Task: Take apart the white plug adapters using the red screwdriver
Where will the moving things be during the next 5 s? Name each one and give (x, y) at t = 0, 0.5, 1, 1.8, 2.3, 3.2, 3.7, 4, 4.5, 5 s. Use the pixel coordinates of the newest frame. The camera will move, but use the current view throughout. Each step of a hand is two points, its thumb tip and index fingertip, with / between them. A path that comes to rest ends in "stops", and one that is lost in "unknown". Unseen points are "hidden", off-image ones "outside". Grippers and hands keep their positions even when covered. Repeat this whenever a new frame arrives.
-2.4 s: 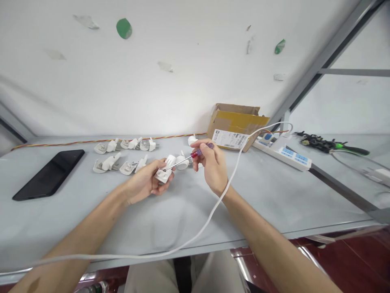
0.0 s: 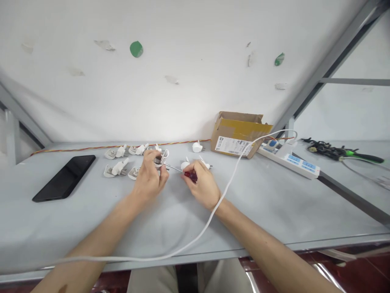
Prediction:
red screwdriver: (186, 173) (186, 171) (187, 170) (186, 170) (187, 168) (185, 170) (185, 172) (182, 175) (181, 179) (179, 178)
left hand: (162, 166)/(161, 153) (160, 166)/(160, 153) (160, 166)/(157, 152) (160, 165)/(159, 154) (154, 160)/(158, 154) (150, 157)/(157, 154) (151, 157)/(157, 155) (151, 157)/(157, 157) (152, 159)/(158, 158) (153, 159)/(152, 155)
right hand: (183, 175)/(184, 173) (183, 173)/(183, 168) (185, 172)/(186, 168) (184, 171)/(185, 168) (185, 171)/(185, 168) (183, 171)/(183, 171) (182, 172)/(182, 173) (180, 177)/(180, 176) (179, 179)/(180, 181) (178, 176)/(176, 185)

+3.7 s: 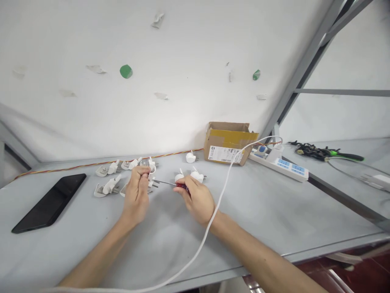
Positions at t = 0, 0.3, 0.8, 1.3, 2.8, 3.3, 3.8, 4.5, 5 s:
red screwdriver: (179, 186) (176, 189) (175, 194) (172, 195) (170, 192) (155, 181) (152, 188) (161, 183) (160, 180)
white plug adapter: (150, 181) (149, 182) (149, 182) (148, 177) (178, 160) stops
white plug adapter: hidden hidden hidden hidden (143, 185) (141, 184) (142, 185) (143, 175) (115, 159)
white plug adapter cover: (123, 192) (123, 192) (123, 192) (123, 192) (123, 192) (128, 189) (131, 190) (128, 188) (127, 187)
left hand: (143, 173)/(149, 170) (143, 173)/(149, 172) (145, 175)/(151, 173) (146, 175)/(145, 170) (131, 175)/(131, 172) (129, 189)/(130, 179) (131, 190)/(133, 185) (134, 175)/(139, 170) (121, 162)/(119, 160)
right hand: (176, 187)/(176, 186) (174, 192)/(175, 190) (173, 194)/(174, 196) (172, 191)/(171, 200) (171, 191)/(167, 194) (142, 189)/(149, 178) (143, 194)/(146, 184) (147, 186)/(150, 179) (160, 180)/(156, 175)

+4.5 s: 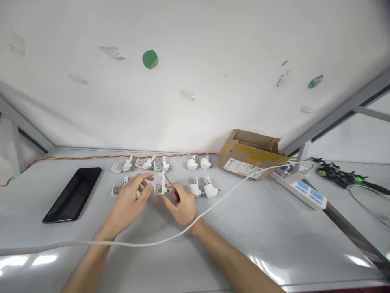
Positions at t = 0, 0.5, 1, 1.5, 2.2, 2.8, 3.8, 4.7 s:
red screwdriver: (175, 192) (173, 187) (169, 188) (171, 192) (173, 200) stops
white plug adapter: (159, 184) (133, 168) (126, 169) (132, 169) (153, 182) (153, 183) (133, 169) (140, 172)
white plug adapter cover: (144, 194) (143, 194) (143, 194) (143, 194) hidden hidden (143, 193) (155, 215)
left hand: (151, 185)/(154, 176) (139, 174)/(136, 167) (132, 173)/(128, 167) (137, 174)/(139, 168) (156, 186)/(160, 175) (158, 187)/(161, 176) (137, 173)/(139, 166) (143, 175)/(145, 171)
right hand: (163, 196)/(165, 187) (175, 190)/(170, 182) (171, 195)/(169, 194) (164, 186)/(159, 185) (162, 177)/(156, 169) (164, 181)/(155, 168) (146, 203)/(144, 194) (153, 222)/(156, 214)

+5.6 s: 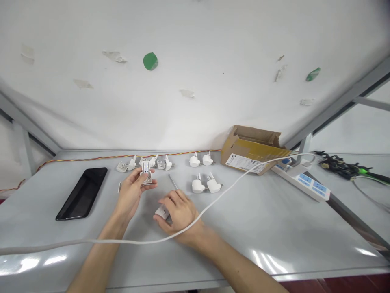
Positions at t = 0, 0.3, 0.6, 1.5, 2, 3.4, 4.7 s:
white plug adapter: (146, 171) (146, 172) (149, 173) (154, 173) (163, 175) (165, 186) (162, 177)
white plug adapter cover: (162, 212) (161, 215) (159, 192) (156, 181) (163, 183) (165, 190) (159, 181)
left hand: (149, 172)/(150, 170) (145, 169)/(149, 170) (146, 171)/(152, 170) (152, 174)/(156, 171) (168, 187)/(165, 173) (167, 190)/(166, 181) (162, 181)/(162, 172)
right hand: (157, 218)/(160, 205) (165, 224)/(157, 211) (159, 199)/(156, 186) (159, 187)/(154, 175) (168, 191)/(163, 182) (172, 188)/(169, 183) (176, 193)/(177, 192)

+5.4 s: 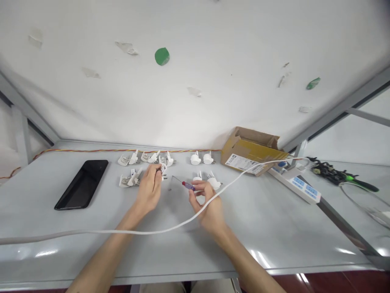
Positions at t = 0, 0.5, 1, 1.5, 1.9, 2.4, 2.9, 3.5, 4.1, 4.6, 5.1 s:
red screwdriver: (185, 184) (191, 172) (186, 178) (187, 176) (201, 172) (197, 176) (189, 184) (185, 180) stops
white plug adapter: (162, 172) (162, 169) (160, 168) (159, 170) (163, 178) (168, 182) (167, 180) (159, 172) (157, 173) stops
white plug adapter cover: (158, 174) (158, 170) (156, 171) (155, 173) (161, 185) (165, 189) (164, 187) (155, 175) (152, 176) stops
left hand: (160, 171)/(164, 168) (159, 171)/(162, 168) (162, 172)/(158, 165) (163, 173)/(157, 168) (165, 176)/(165, 178) (170, 180)/(171, 181) (169, 179)/(169, 179) (165, 173)/(162, 170) (162, 176)/(155, 166) (162, 177)/(154, 169) (163, 177)/(153, 171)
right hand: (191, 190)/(195, 189) (196, 170)/(197, 162) (191, 175)/(189, 167) (194, 174)/(194, 167) (218, 172)/(214, 164) (212, 175)/(207, 167) (197, 189)/(199, 178) (189, 180)/(189, 181) (187, 181)/(188, 177) (187, 180)/(186, 180) (188, 181)/(184, 182)

